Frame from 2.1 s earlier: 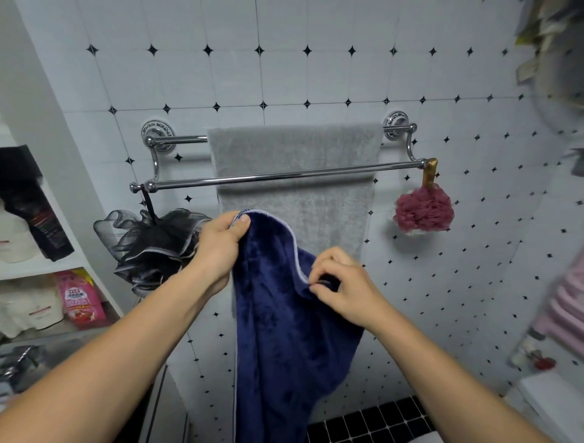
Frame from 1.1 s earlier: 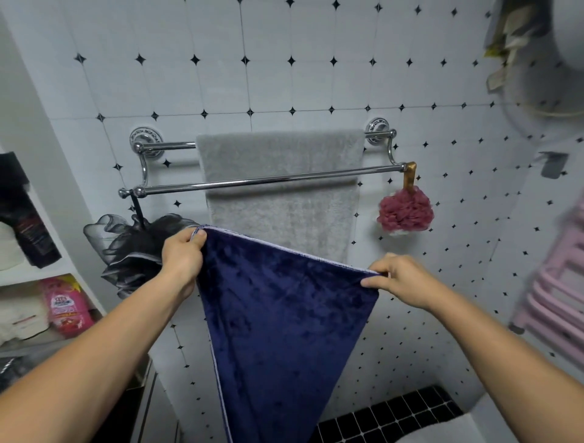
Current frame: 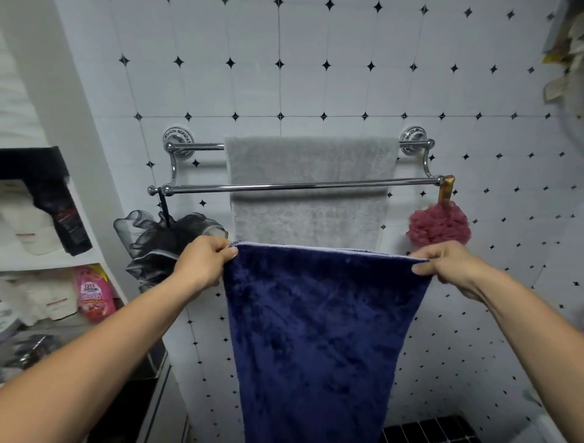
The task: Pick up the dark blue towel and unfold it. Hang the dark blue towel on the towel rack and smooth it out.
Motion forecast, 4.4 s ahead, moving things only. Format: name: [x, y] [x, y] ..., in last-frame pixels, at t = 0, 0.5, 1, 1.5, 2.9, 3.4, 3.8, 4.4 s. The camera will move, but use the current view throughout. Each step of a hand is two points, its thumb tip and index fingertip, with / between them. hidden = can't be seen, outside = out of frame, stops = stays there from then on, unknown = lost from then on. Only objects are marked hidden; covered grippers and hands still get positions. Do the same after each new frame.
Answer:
dark blue towel: [319, 343] [325, 383] [321, 358] [324, 337] [302, 355] [313, 294] [321, 247] [320, 236]
left hand: [233, 247]/[232, 261] [246, 313]/[241, 318] [215, 271]/[216, 279] [220, 248]/[224, 257] [237, 282]/[234, 284] [241, 224]/[246, 225] [247, 179]/[239, 174] [254, 184]/[241, 179]
right hand: [415, 273]/[407, 264] [392, 276]/[386, 279] [378, 273]/[370, 272] [394, 244]/[391, 246] [385, 276]/[385, 269] [372, 220]/[375, 218] [383, 180]/[388, 169] [384, 173]/[398, 178]

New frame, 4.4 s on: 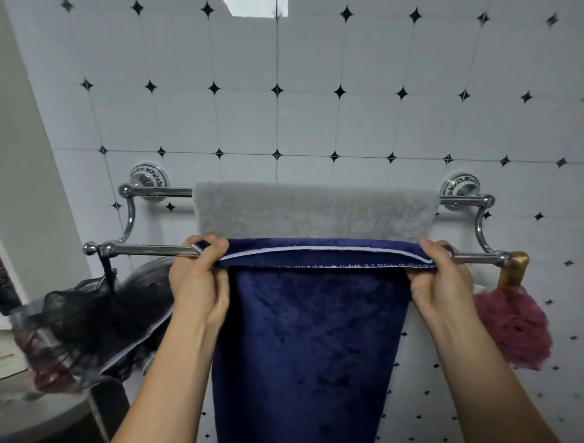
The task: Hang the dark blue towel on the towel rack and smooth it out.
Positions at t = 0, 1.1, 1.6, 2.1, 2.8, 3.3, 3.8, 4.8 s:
dark blue towel: [310, 333] [317, 360] [324, 335] [321, 340] [324, 361] [310, 376] [328, 350] [311, 347]
left hand: [228, 245]/[205, 242] [221, 345]/[215, 377] outside outside [232, 244]/[224, 262] [186, 231]/[183, 257] [206, 268]/[198, 275] [204, 231]/[197, 238]
right hand: [415, 240]/[436, 251] [417, 360]/[403, 367] outside outside/[412, 432] [435, 278]/[424, 268] [428, 255]/[418, 268] [442, 247]/[449, 259] [438, 255]/[449, 270]

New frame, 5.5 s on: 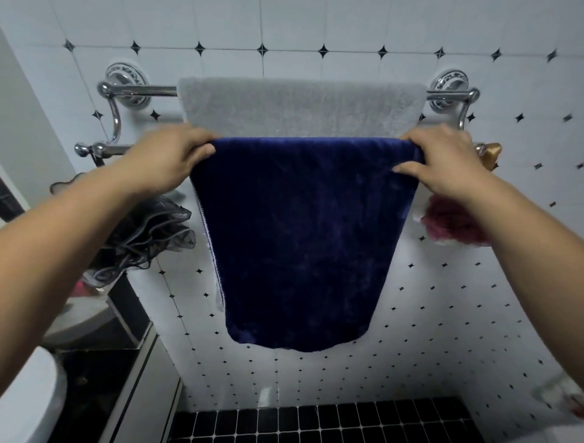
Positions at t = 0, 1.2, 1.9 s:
left hand: [210, 147]/[217, 140] [216, 233]/[222, 244] [218, 239]/[214, 254]
right hand: [393, 168]/[399, 147] [410, 186]/[396, 181] [394, 209]/[392, 194]

